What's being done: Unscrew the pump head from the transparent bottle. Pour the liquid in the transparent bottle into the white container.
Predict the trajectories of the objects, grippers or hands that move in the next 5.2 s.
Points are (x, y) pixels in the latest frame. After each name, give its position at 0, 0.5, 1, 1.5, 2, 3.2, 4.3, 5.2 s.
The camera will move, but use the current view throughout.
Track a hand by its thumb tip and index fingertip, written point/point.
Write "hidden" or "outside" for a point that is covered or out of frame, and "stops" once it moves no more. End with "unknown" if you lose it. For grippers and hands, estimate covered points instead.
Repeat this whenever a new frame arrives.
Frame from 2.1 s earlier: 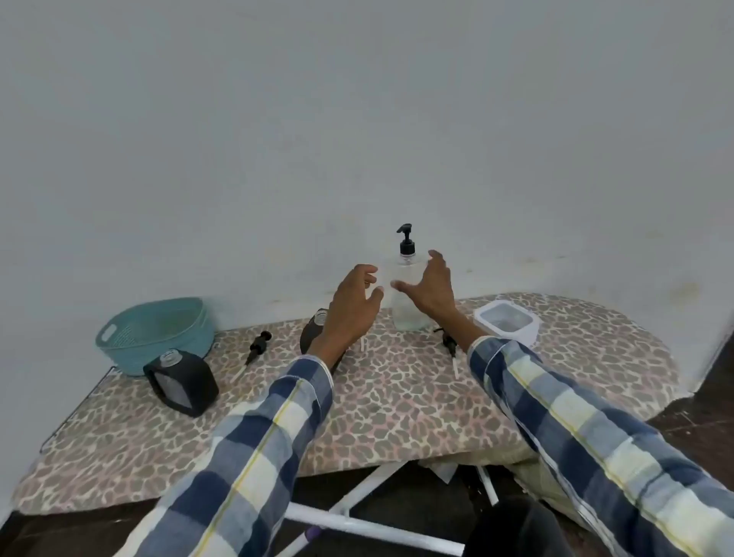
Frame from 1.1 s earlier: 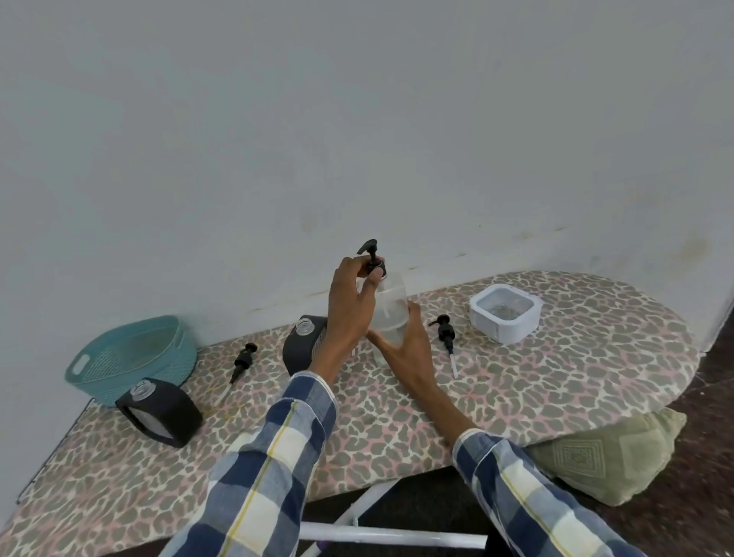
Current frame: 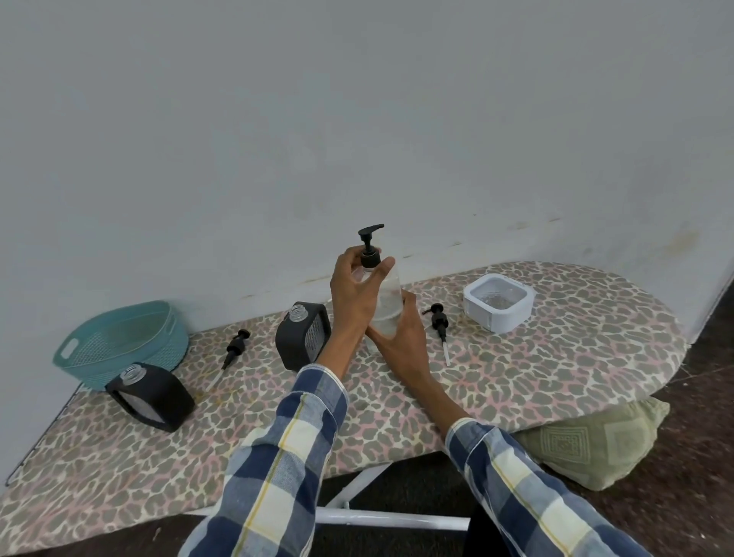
transparent bottle: (385, 301) (380, 312) (383, 319) (385, 322) (383, 314) (389, 311) (386, 313) (383, 310)
black pump head with long tube: (369, 248) (366, 248) (367, 251) (369, 251) (373, 224) (455, 161) (413, 281) (408, 311)
left hand: (390, 261)/(373, 252) (397, 271)/(383, 261) (403, 291)/(382, 261) (391, 292)/(379, 266) (405, 289)/(375, 265) (415, 293)/(387, 267) (411, 294)/(382, 265) (403, 291)/(360, 261)
right hand: (356, 319)/(391, 293) (391, 307)/(397, 290) (356, 265)/(377, 255) (359, 267)/(363, 241) (359, 239)/(373, 230) (438, 164)/(438, 168) (406, 276)/(422, 279) (480, 323)/(514, 280)

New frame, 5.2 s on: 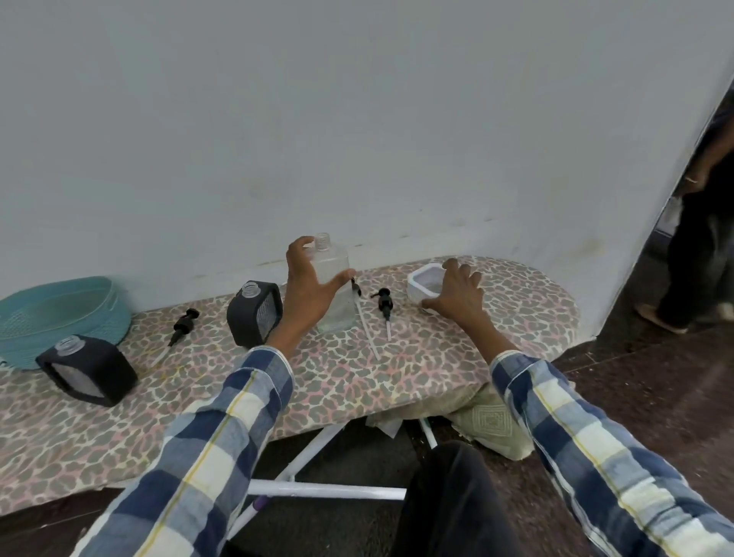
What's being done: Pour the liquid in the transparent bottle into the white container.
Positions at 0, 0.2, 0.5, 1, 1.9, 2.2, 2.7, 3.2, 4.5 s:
transparent bottle: (333, 287) (331, 289) (331, 289) (331, 289) (308, 290) (314, 295) (324, 303) (324, 308) (323, 300)
white square container: (428, 283) (421, 265) (356, 235) (233, 308) (220, 371) (222, 372) (232, 372) stops
left hand: (352, 271)/(314, 242) (338, 260)/(302, 239) (323, 228)/(305, 224) (265, 289)/(248, 295) (262, 347)/(243, 331) (260, 348)/(227, 332) (254, 342)/(235, 320) stops
right hand: (421, 305)/(451, 268) (409, 292)/(440, 253) (361, 263)/(382, 211) (301, 301)/(345, 237) (305, 322)/(317, 280) (330, 330)/(323, 281) (344, 338)/(329, 285) (348, 340)/(330, 287) (360, 320)/(330, 281)

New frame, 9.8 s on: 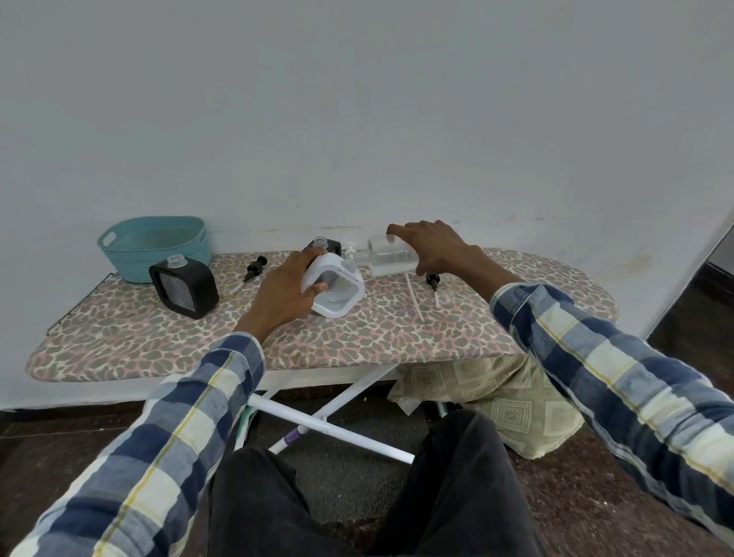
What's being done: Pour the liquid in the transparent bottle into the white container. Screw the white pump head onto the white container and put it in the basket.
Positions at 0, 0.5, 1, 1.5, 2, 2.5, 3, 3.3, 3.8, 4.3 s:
transparent bottle: (390, 255) (389, 254) (388, 254) (388, 253) (387, 253) (373, 257) (396, 247) (389, 242) stops
white square container: (334, 285) (333, 285) (333, 285) (333, 286) (333, 285) (322, 288) (314, 289) stops
left hand: (323, 286)/(320, 251) (323, 285)/(320, 250) (322, 285)/(319, 250) (322, 286)/(319, 251) (321, 285)/(318, 250) (312, 291)/(297, 258) (304, 295)/(283, 269) (303, 295)/(284, 274) stops
right hand: (422, 269)/(396, 238) (421, 268)/(394, 236) (420, 266)/(393, 235) (421, 265)/(392, 235) (422, 262)/(392, 233) (391, 288)/(381, 245) (371, 260)/(399, 236) (364, 254)/(395, 231) (367, 254)/(403, 233) (379, 253)/(385, 246)

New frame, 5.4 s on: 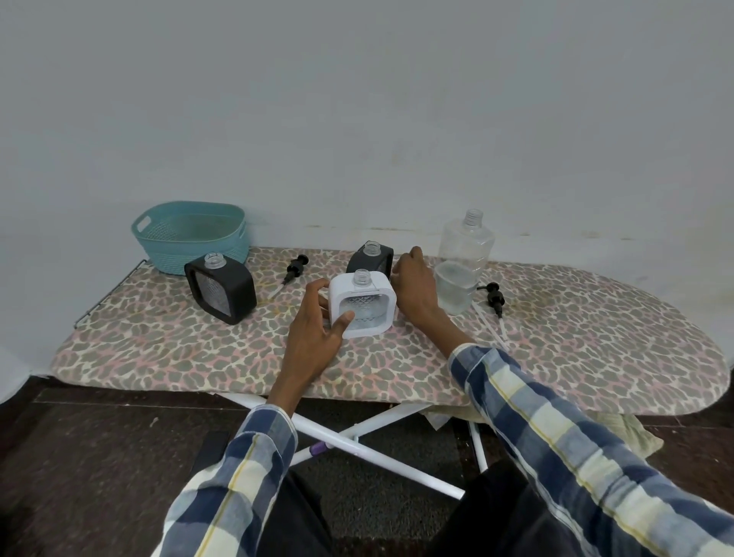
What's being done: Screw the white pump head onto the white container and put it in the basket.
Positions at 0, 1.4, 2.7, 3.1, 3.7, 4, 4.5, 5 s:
white pump head: hidden (399, 219) (364, 267) stops
left hand: (351, 312)/(331, 284) (382, 285)/(360, 277) (380, 293)/(357, 277) stops
right hand: (401, 279)/(401, 275) (393, 228)/(410, 217) (364, 283)/(365, 272) (360, 286)/(368, 271) (359, 283)/(368, 265) (356, 283)/(371, 272) (355, 283)/(367, 271) (358, 283)/(364, 269)

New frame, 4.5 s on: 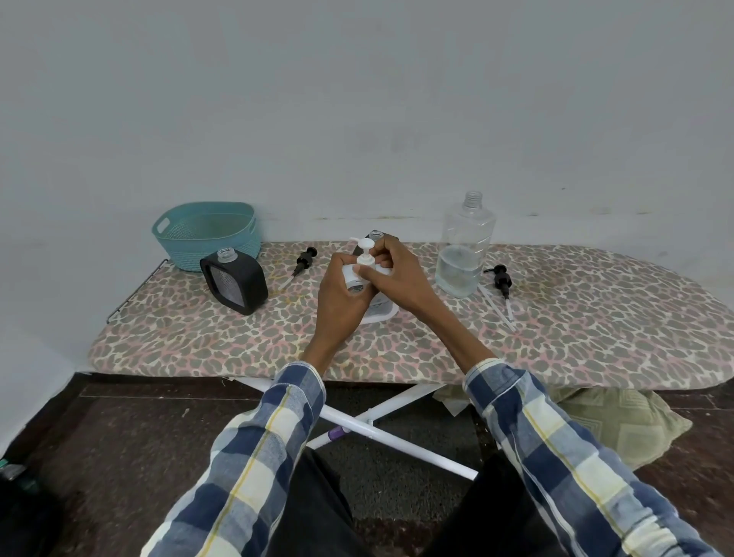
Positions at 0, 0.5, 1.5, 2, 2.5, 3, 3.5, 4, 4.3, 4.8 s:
white square container: (373, 295) (371, 294) (372, 294) (371, 294) (371, 295) (357, 283) (225, 166) (186, 193) (194, 212) (195, 226)
white pump head: (366, 253) (364, 252) (365, 259) (364, 255) (363, 260) (353, 241) (193, 120) (164, 164) (183, 188) (177, 205)
left hand: (378, 278)/(361, 264) (378, 276)/(360, 264) (381, 278)/(363, 268) (379, 282)/(361, 268) (380, 279)/(359, 266) (365, 274)/(339, 257) (226, 155)/(191, 148) (186, 187)/(157, 184) (192, 211)/(172, 211) (192, 229)/(159, 220)
right hand: (358, 269)/(369, 257) (361, 269)/(367, 256) (382, 248)/(356, 239) (358, 246)/(372, 253) (357, 239)/(366, 255) (384, 255)/(382, 253) (286, 212)/(281, 192) (229, 228)/(217, 225) (244, 235)/(229, 235) (238, 239)/(225, 236)

